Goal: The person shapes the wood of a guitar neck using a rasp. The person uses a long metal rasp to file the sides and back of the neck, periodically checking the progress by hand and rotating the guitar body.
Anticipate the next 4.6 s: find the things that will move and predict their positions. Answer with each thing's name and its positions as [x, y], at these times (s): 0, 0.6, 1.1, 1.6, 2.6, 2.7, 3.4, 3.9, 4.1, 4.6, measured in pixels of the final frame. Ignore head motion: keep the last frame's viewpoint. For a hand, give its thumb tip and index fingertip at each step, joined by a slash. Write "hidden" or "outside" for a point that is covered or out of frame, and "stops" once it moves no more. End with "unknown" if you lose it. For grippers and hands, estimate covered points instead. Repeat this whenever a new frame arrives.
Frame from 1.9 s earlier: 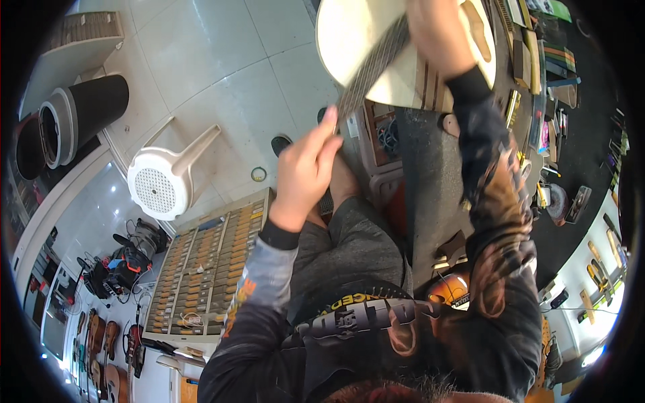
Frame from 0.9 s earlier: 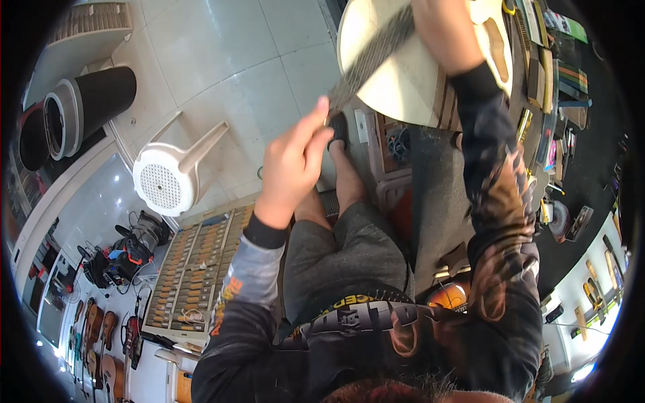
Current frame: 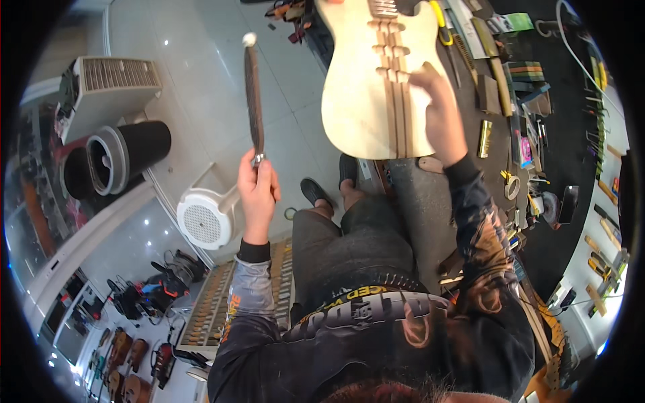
long metal saw rasp: [254, 109] [345, 122] [345, 130] [352, 121] [329, 140] [340, 124] [327, 131] [342, 104] [322, 133] [332, 115]
left hand: [268, 161]/[264, 145] [299, 153]/[307, 127] [300, 158]/[315, 137] [304, 154]/[319, 132] [291, 164]/[302, 144] [298, 153]/[310, 132] [289, 155]/[300, 134] [298, 140]/[310, 119] [284, 159]/[296, 139] [288, 147]/[300, 125]
right hand: [435, 106]/[416, 79] [408, 102]/[421, 86] [398, 106]/[415, 89] [404, 98]/[423, 81] [381, 106]/[404, 87] [391, 94]/[414, 77] [378, 100]/[400, 81] [392, 76]/[413, 60] [366, 100]/[383, 76] [381, 84]/[401, 64]

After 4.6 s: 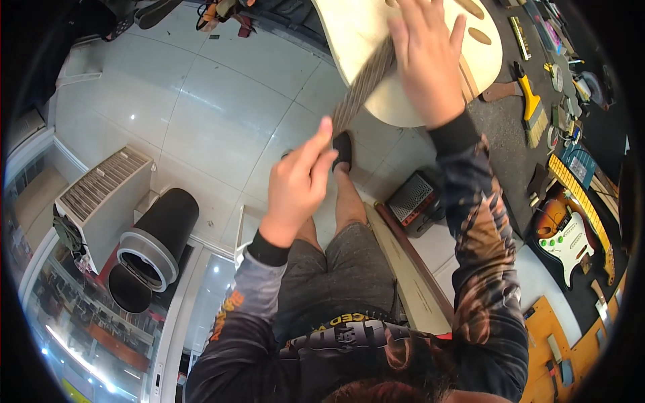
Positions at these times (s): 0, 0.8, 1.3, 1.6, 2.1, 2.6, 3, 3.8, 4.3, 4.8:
long metal saw rasp: [359, 92] [348, 87] [353, 116] [343, 107] [325, 89] [345, 121] [329, 95] [378, 76] [377, 118] [371, 134]
left hand: [325, 156]/[326, 124] [322, 158]/[320, 128] [322, 167]/[319, 138] [317, 164]/[313, 134] [310, 159]/[304, 129] [319, 173]/[315, 144] [314, 165]/[307, 136] [347, 140]/[347, 108] [346, 179]/[346, 148] [343, 189]/[344, 162]
right hand: [397, 22]/outside [386, 20]/outside [376, 35]/outside [372, 31]/outside [352, 20]/outside [363, 49]/[363, 13] [352, 23]/outside [418, 14]/outside [408, 56]/[413, 20] unknown

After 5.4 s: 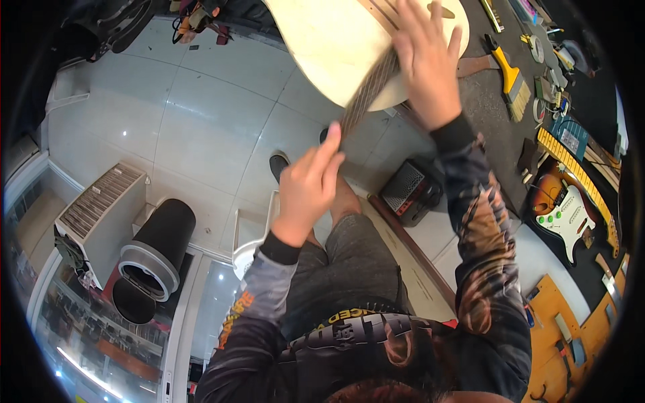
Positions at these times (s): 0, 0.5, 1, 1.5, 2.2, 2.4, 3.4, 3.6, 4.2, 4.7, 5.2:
long metal saw rasp: [364, 96] [357, 127] [341, 92] [332, 80] [237, 256] [238, 260] [241, 251] [234, 236] [231, 221] [232, 185] [246, 156]
yellow-handled paintbrush: [512, 81] [512, 81] [512, 81] [512, 81] [508, 60] [534, 71] [250, 132] [312, 76] [378, 165] [519, 96] [522, 108]
left hand: [333, 154]/[333, 125] [328, 172]/[328, 143] [317, 159]/[314, 127] [307, 154]/[301, 122] [248, 284]/[240, 278] [251, 284]/[243, 279] [251, 280]/[240, 272] [241, 270]/[233, 263] [236, 253]/[230, 248] [241, 235]/[243, 227] [253, 244]/[257, 226]
right hand: [401, 35]/[404, 0] [385, 63]/[385, 26] [372, 28]/outside [361, 15]/outside [495, 60]/[504, 50] [520, 47]/[523, 42] [284, 145]/[264, 142] [304, 92]/[287, 83] [389, 174]/[386, 160] [509, 76]/[528, 59] unknown

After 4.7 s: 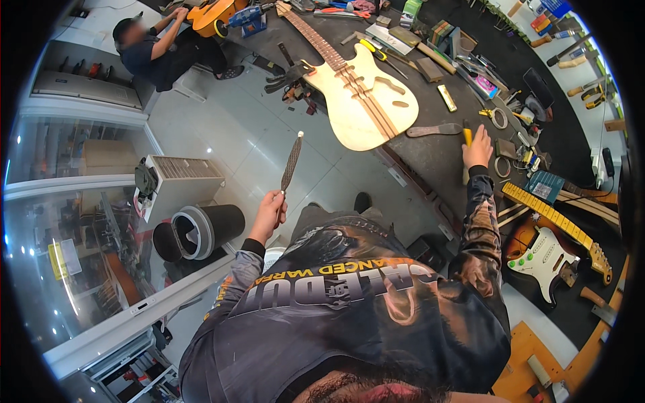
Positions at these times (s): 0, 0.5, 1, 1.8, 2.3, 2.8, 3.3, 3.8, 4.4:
long metal saw rasp: [289, 169] [301, 141] [307, 134] [272, 142] [336, 141] [355, 136] [379, 134] [384, 147] [376, 136]
left hand: [282, 194]/[284, 195] [290, 173]/[294, 171] [296, 173]/[294, 166] [265, 179]/[267, 170] [324, 173]/[324, 162] [350, 171]/[347, 159] [381, 175]/[374, 163] [390, 184]/[383, 171] [387, 176]/[379, 162]
right hand: [467, 141]/[479, 125] [404, 291]/[383, 326] [308, 335]/[282, 342] [390, 253]/[385, 249] [412, 183]/[407, 174] [387, 169]/[386, 149] [391, 91]/[381, 81] [375, 101]/[360, 87] [365, 91]/[350, 80]

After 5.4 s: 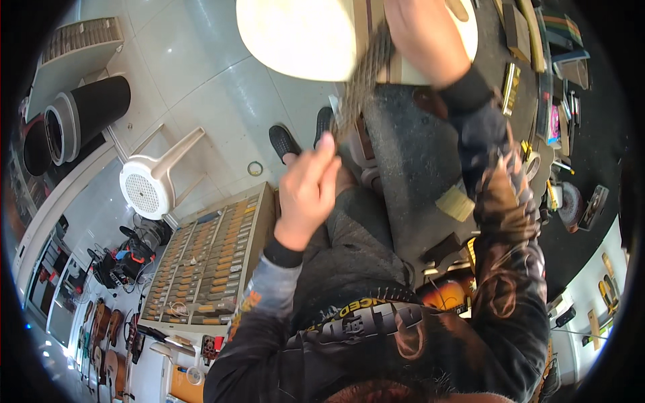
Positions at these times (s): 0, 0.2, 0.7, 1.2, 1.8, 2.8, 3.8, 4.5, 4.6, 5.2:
long metal saw rasp: [356, 95] [350, 63] [360, 105] [356, 85] [332, 56] [361, 70] [343, 103] [305, 42] [316, 43] [333, 102]
left hand: [335, 155]/[331, 128] [334, 139]/[327, 111] [339, 163]/[333, 139] [335, 157]/[329, 131] [320, 135]/[315, 109] [336, 153]/[331, 126] [323, 166]/[319, 143] [301, 116]/[286, 88] [305, 125]/[291, 95] [314, 159]/[303, 139]

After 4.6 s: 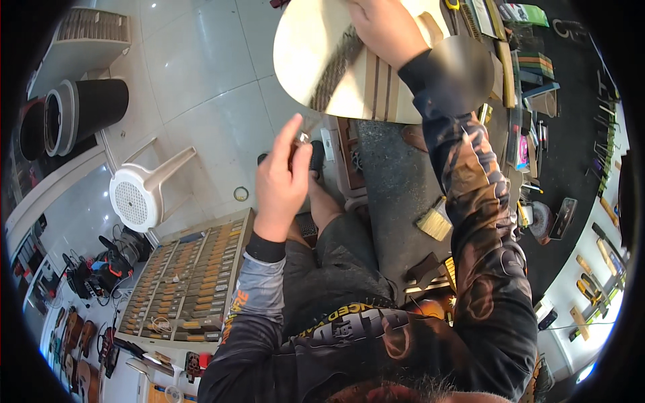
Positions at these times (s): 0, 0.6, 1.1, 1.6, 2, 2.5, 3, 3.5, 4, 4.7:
long metal saw rasp: [329, 83] [338, 134] [335, 128] [320, 89] [326, 104] [312, 75] [306, 73] [310, 100] [314, 135] [304, 75]
left hand: [308, 152]/[299, 125] [313, 183]/[305, 165] [315, 182]/[307, 159] [308, 164]/[300, 141] [309, 176]/[303, 153] [310, 147]/[303, 127] [302, 146]/[290, 124] [302, 166]/[292, 145] [302, 182]/[294, 164] [299, 145]/[291, 126]
right hand: [362, 6]/outside [376, 40]/outside [371, 29]/outside [356, 1]/outside [366, 13]/outside outside outside [346, 8]/outside [349, 32]/outside outside

